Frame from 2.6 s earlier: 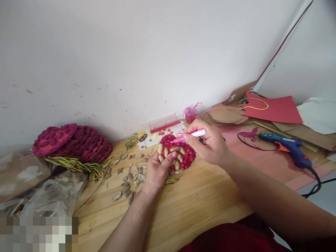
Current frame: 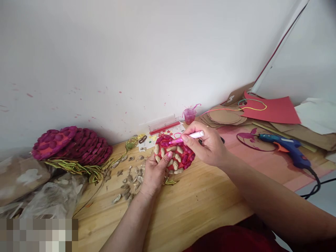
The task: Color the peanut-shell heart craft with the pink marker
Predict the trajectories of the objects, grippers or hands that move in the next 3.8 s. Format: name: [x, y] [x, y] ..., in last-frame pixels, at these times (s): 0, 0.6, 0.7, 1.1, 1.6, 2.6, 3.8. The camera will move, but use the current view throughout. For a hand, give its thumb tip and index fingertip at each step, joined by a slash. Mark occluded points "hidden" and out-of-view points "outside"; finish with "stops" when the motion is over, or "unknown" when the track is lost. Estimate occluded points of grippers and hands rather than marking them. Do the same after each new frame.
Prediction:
pink and white marker: [187, 138] [185, 139] [186, 139] [185, 140] [185, 139] [186, 139] [193, 127]
right hand: [183, 137]/[186, 140] [182, 138]/[184, 141] [182, 138]/[184, 140] [181, 138]/[183, 140] [181, 137]/[184, 141] [182, 136]/[186, 141] [189, 123]/[193, 125]

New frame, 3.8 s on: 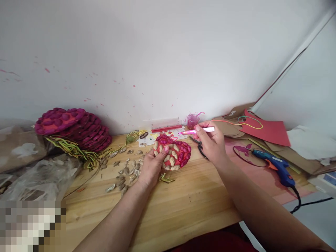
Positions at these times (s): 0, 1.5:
peanut-shell heart craft: [173, 153] [182, 162]
pink and white marker: [198, 131] [198, 113]
left hand: [171, 147]/[170, 147] [180, 153]/[179, 156]
right hand: [195, 126]/[197, 129] [192, 115]/[193, 116]

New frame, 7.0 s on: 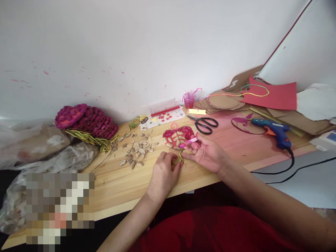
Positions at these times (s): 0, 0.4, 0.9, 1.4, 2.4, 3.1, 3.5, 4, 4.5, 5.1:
peanut-shell heart craft: [178, 138] [177, 141] [178, 140] [174, 137] [162, 122] [164, 128] [168, 128] [170, 128] [170, 128] [173, 129]
pink and white marker: [189, 142] [186, 141] [180, 139] [180, 150] [180, 116] [166, 116] [171, 119] [177, 119] [177, 122] [179, 113]
left hand: [177, 162]/[178, 159] [180, 162]/[181, 164] [178, 149]/[184, 156] [171, 134]/[178, 139] [163, 128]/[166, 134] [171, 132]/[173, 135] [170, 132]/[172, 141] [171, 135]/[169, 145] stops
right hand: [194, 133]/[195, 139] [190, 133]/[192, 139] [184, 128]/[188, 136] [179, 132]/[179, 137] [187, 104]/[189, 109] [165, 116]/[166, 116] [172, 120]/[171, 118] [174, 120]/[173, 117] [173, 125]/[171, 121] [177, 114]/[176, 113]

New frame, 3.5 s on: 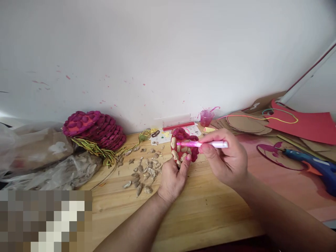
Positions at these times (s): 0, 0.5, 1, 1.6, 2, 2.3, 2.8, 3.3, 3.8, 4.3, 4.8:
pink and white marker: [202, 144] [215, 148] [210, 150] [214, 139] [213, 143] [212, 142] [211, 144] [216, 137] [214, 137] [214, 136] [211, 138]
left hand: [190, 155]/[190, 165] [191, 158]/[187, 171] [190, 159]/[185, 170] [190, 160]/[186, 170] [188, 159]/[184, 167] [185, 158]/[182, 165] [185, 158]/[182, 165] [184, 158]/[181, 164] [185, 159]/[182, 165] [185, 159]/[181, 168] [186, 158]/[181, 168]
right hand: [202, 146]/[202, 143] [208, 149]/[209, 145] [203, 153]/[204, 149] [210, 140]/[210, 139] [207, 145]/[209, 143] [207, 142]/[207, 141] [204, 144]/[206, 143] [211, 137]/[212, 137] [211, 137]/[211, 137] [211, 137]/[210, 137] [209, 139]/[209, 138]

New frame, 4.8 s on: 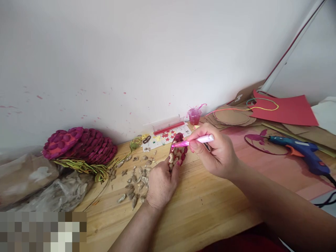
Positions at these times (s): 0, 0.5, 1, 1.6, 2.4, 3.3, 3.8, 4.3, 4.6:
pink and white marker: [194, 141] [194, 142] [195, 138] [197, 133] [195, 132] [194, 132] [191, 134] [187, 140] [184, 148]
left hand: [178, 161]/[174, 172] [177, 161]/[174, 172] [177, 161]/[172, 173] [177, 161]/[171, 173] [177, 160]/[172, 171] [176, 160]/[172, 171] [179, 160]/[176, 172] [182, 161]/[185, 168] [181, 161]/[184, 167]
right hand: [191, 143]/[191, 142] [192, 143]/[190, 143] [193, 138]/[193, 138] [197, 131]/[196, 133] [194, 130]/[195, 132] [194, 130]/[194, 131] [190, 132]/[191, 133] [185, 140]/[184, 140] [181, 149]/[181, 149]

